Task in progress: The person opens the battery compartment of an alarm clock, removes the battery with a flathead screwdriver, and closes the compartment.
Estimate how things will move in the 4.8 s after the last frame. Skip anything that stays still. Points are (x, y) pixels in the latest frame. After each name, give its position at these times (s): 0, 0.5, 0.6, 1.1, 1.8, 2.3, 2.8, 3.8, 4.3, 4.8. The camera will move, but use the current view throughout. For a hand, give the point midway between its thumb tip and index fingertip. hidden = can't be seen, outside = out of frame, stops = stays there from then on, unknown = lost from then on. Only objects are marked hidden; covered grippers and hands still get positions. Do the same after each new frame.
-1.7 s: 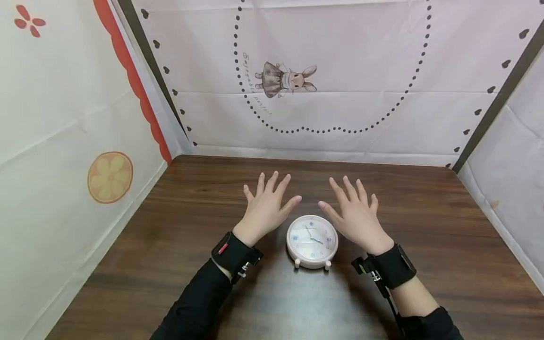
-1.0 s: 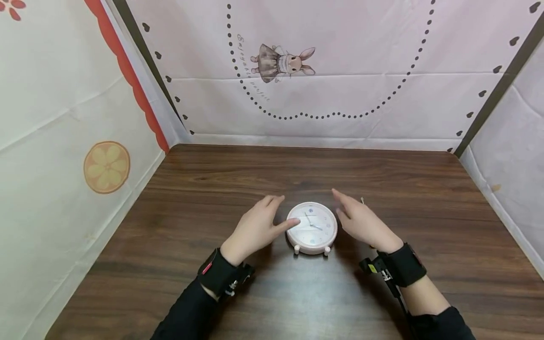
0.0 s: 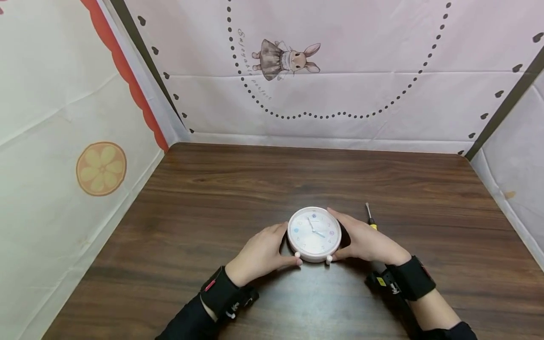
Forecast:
round white alarm clock: (314, 233) (319, 217) (319, 215) (316, 207) (322, 234) (318, 237) stops
left hand: (285, 238) (285, 223) (284, 221) (280, 221) (286, 245) (281, 253) (278, 256) (296, 232) (297, 236) (299, 235)
right hand: (317, 230) (324, 212) (325, 208) (324, 201) (325, 223) (321, 226) (318, 228) (328, 239) stops

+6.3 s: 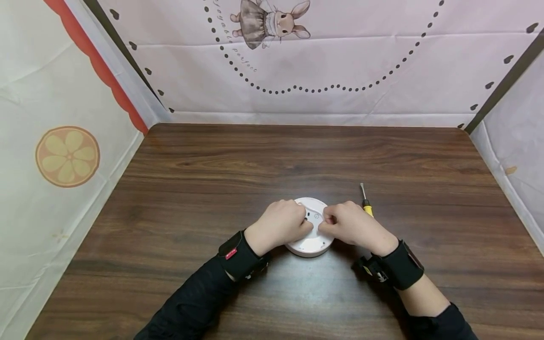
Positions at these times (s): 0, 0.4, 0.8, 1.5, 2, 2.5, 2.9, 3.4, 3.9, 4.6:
small white battery cover: hidden hidden (302, 220) (306, 210) (306, 210) (306, 211) (309, 214) (292, 186) (269, 186) (268, 188)
left hand: (289, 224) (287, 221) (285, 219) (297, 209) (296, 210) (295, 212) (293, 212) (274, 187) (254, 185) (254, 187)

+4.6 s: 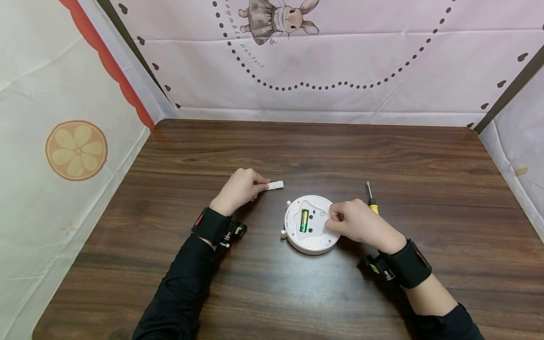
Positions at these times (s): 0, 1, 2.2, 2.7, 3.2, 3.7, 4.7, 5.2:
left hand: (260, 184) (261, 183) (264, 184) (273, 222) (276, 226) (294, 211) (296, 215) (297, 214)
right hand: (324, 223) (325, 222) (325, 222) (325, 222) (325, 222) (318, 230) (334, 231) (360, 217)

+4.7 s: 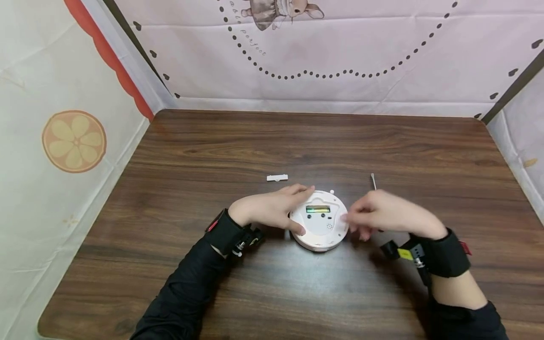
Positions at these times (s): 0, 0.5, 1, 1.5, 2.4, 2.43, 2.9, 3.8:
yellow-handled flathead screwdriver: (376, 190) (378, 200) (377, 202) (375, 194) (326, 199) (324, 199) (310, 198) (302, 203)
right hand: (338, 225) (364, 210) (366, 209) (363, 202) (327, 207) (327, 206) (321, 197) (311, 201)

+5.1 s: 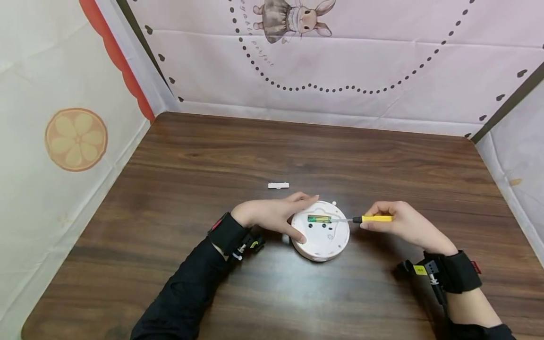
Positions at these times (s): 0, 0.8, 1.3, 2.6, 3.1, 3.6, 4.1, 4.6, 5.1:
yellow-handled flathead screwdriver: hidden (355, 215) (370, 203) (379, 213) (378, 215) (365, 209) stops

